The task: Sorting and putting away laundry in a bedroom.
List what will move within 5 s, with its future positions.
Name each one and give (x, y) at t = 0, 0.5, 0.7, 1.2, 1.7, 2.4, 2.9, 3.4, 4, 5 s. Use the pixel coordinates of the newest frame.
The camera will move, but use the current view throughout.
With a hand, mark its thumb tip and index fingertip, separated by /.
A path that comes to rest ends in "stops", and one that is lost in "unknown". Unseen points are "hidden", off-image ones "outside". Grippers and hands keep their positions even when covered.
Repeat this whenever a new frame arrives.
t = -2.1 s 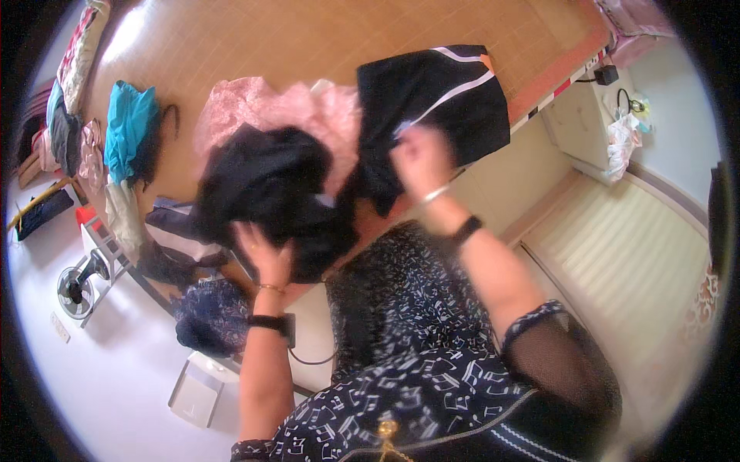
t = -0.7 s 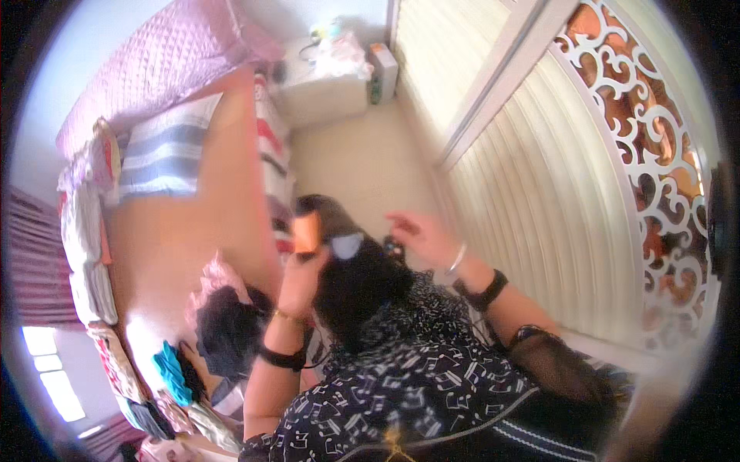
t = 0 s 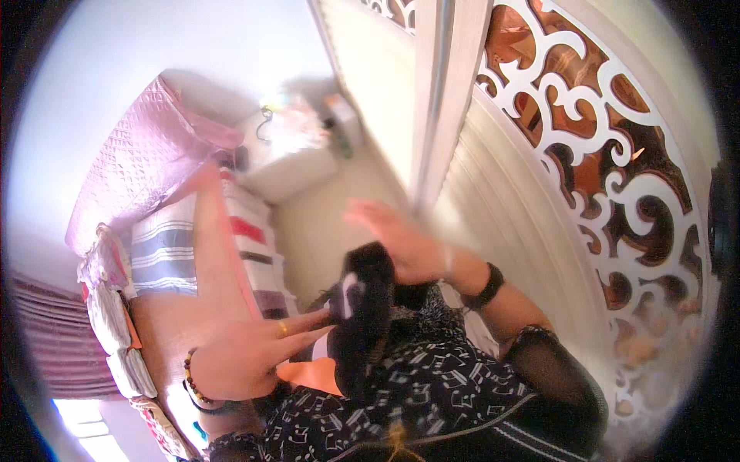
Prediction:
black shorts with white stripes and orange patch: (361, 318) (334, 266) (333, 228) (332, 159) (321, 177) (367, 144) (461, 180) (537, 139) hidden hidden
cream sliding wardrobe door with lattice band: (595, 179) (595, 179) (595, 179) (595, 179) (616, 199) (630, 280) (646, 317) stops
left hand: (276, 366)/(330, 320) (243, 320)/(304, 269) (283, 196)/(287, 113) (306, 158)/(319, 144) (297, 168)/(315, 159) (336, 132)/(350, 117) (436, 155)/(449, 148) (468, 129)/(476, 122) (376, 164)/(379, 166) (372, 166)/(376, 168)
right hand: (373, 265)/(347, 231) (374, 232)/(364, 213) (339, 167)/(331, 139) (359, 137)/(345, 125) (441, 128)/(447, 118) (506, 211)/(509, 207) (511, 241)/(519, 236) (559, 150)/(564, 141) (606, 119)/(599, 122) (591, 79)/(591, 92)

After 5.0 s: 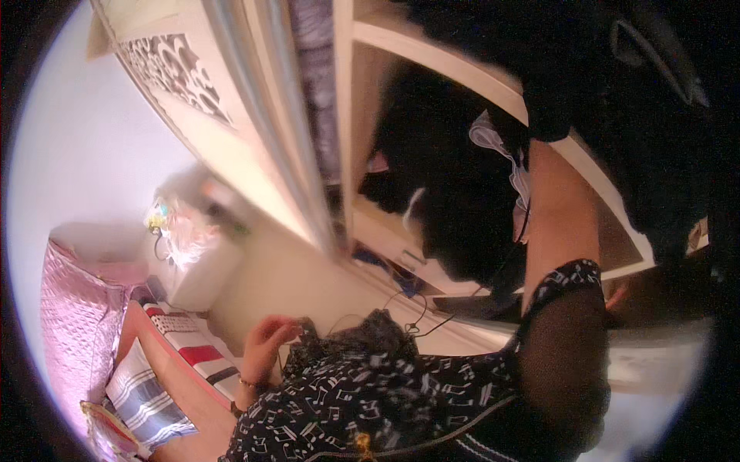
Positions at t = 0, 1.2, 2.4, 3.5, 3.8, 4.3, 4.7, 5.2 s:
left hand: (286, 323)/(292, 319) (339, 288)/(342, 289) outside outside outside outside outside outside
right hand: (556, 96)/(555, 111) (459, 287)/(482, 275) outside/(314, 461) outside outside outside outside outside

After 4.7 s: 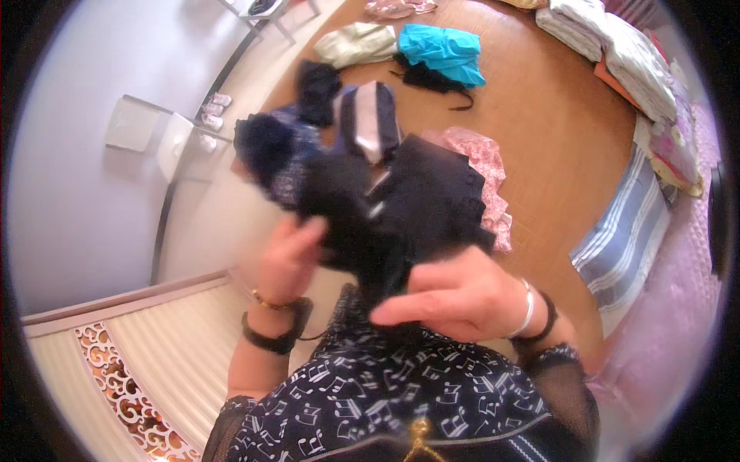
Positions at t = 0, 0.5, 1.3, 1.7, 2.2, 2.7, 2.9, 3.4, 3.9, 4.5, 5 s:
small black garment: (364, 243) (406, 221) (355, 179) (377, 111) (346, 126) (365, 119) (373, 96) (282, 139) (313, 147) (341, 73) (322, 90)
left hand: (315, 220)/(324, 199) (386, 221)/(394, 171) (317, 216)/(360, 149) (337, 160)/(348, 92) (349, 90)/(357, 91) (337, 89)/(346, 80) (331, 82)/(340, 63) (287, 90)/(309, 78) (305, 129)/(323, 137) (246, 120)/(255, 117) (340, 154)/(349, 156)
right hand: (425, 308)/(392, 311) (488, 172)/(477, 138) (321, 165)/(324, 158) (389, 68)/(384, 66) (338, 124)/(369, 67) (424, 121)/(429, 121) (310, 134)/(371, 100) (288, 119)/(284, 122) (309, 158)/(319, 108) (324, 76)/(327, 69) (417, 168)/(433, 167)

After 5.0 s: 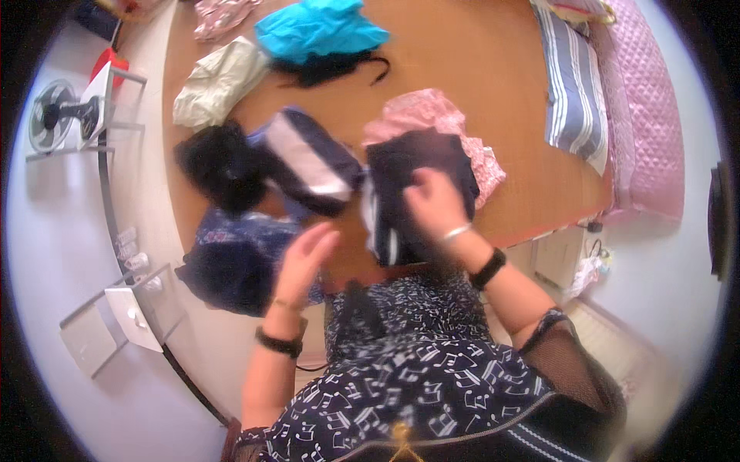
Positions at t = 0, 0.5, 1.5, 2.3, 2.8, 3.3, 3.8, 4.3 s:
small black garment: hidden hidden (450, 173) (482, 181) (482, 262) (181, 166) (221, 159) (223, 165)
stack of folded dark clothes: (416, 194) (416, 190) (375, 194) (397, 201) (414, 194) stops
left hand: (328, 235)/(329, 223) (350, 199)/(359, 201) (339, 210)/(343, 210) (381, 204)/(351, 188) (484, 254)/(479, 222) (142, 210)/(151, 173) (234, 185)/(244, 189) (411, 215)/(380, 173)
right hand: (412, 186)/(420, 170) (397, 230)/(405, 217) (405, 219)/(410, 211) (499, 192)/(497, 186) (465, 318)/(453, 302) (429, 288)/(418, 273) (412, 297)/(404, 286) (478, 216)/(476, 213)

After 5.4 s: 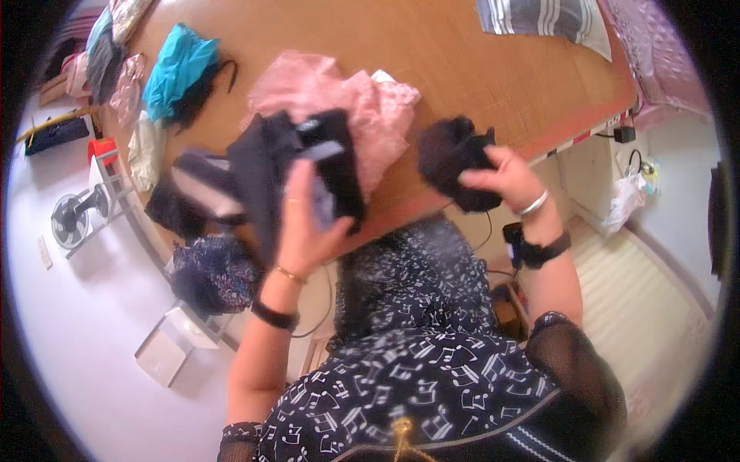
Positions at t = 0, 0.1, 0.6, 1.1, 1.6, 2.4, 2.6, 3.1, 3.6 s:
small black garment: (459, 164) (410, 199) (272, 237) (221, 294) (231, 359) (225, 236) (196, 246) (166, 206) (167, 207)
stack of folded dark clothes: (295, 179) (283, 183) (213, 213) (213, 213) (213, 213) (213, 213) (213, 213) (213, 213) (248, 175)
pink lace garment: (341, 102) (341, 102) (341, 102) (341, 102) (341, 102) (341, 102) (341, 102) (341, 102) (319, 94)
left hand: (344, 217)/(307, 159) (368, 237)/(338, 163) (280, 282)/(264, 223) (258, 298)/(244, 257) (277, 303)/(275, 286) (212, 263)/(209, 238) (194, 261)/(210, 235) (170, 224)/(169, 224) (333, 232)/(281, 195)
right hand: (465, 175)/(452, 160) (421, 249)/(403, 229) (249, 230)/(253, 216) (211, 279)/(160, 266) (203, 403)/(174, 393) (238, 234)/(239, 221) (198, 259)/(199, 241) (355, 189)/(354, 183) (349, 133)/(354, 131)

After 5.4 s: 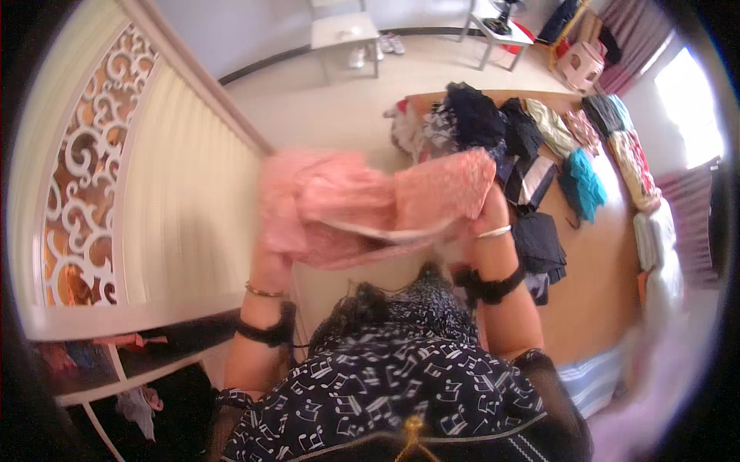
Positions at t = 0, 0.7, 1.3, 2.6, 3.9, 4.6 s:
cream sliding wardrobe door with lattice band: (98, 185) (98, 185) (98, 185) (111, 112) (143, 40) (143, 40)
pink lace garment: (370, 208) (329, 153) (246, 162) (232, 135) (245, 66) (225, 15)
wooden clothes hanger: hidden hidden hidden hidden (195, 73) (205, 15)
left hand: (275, 225)/(290, 208) (253, 206)/(251, 199) (247, 181)/(238, 174) (217, 141)/(208, 160) (240, 61)/(231, 71) (215, 22)/(207, 23)
right hand: (470, 165)/(458, 152) (426, 82)/(413, 72) (271, 136)/(254, 142) (198, 113)/(186, 95) (210, 71)/(207, 73) (253, 8)/(243, 9)

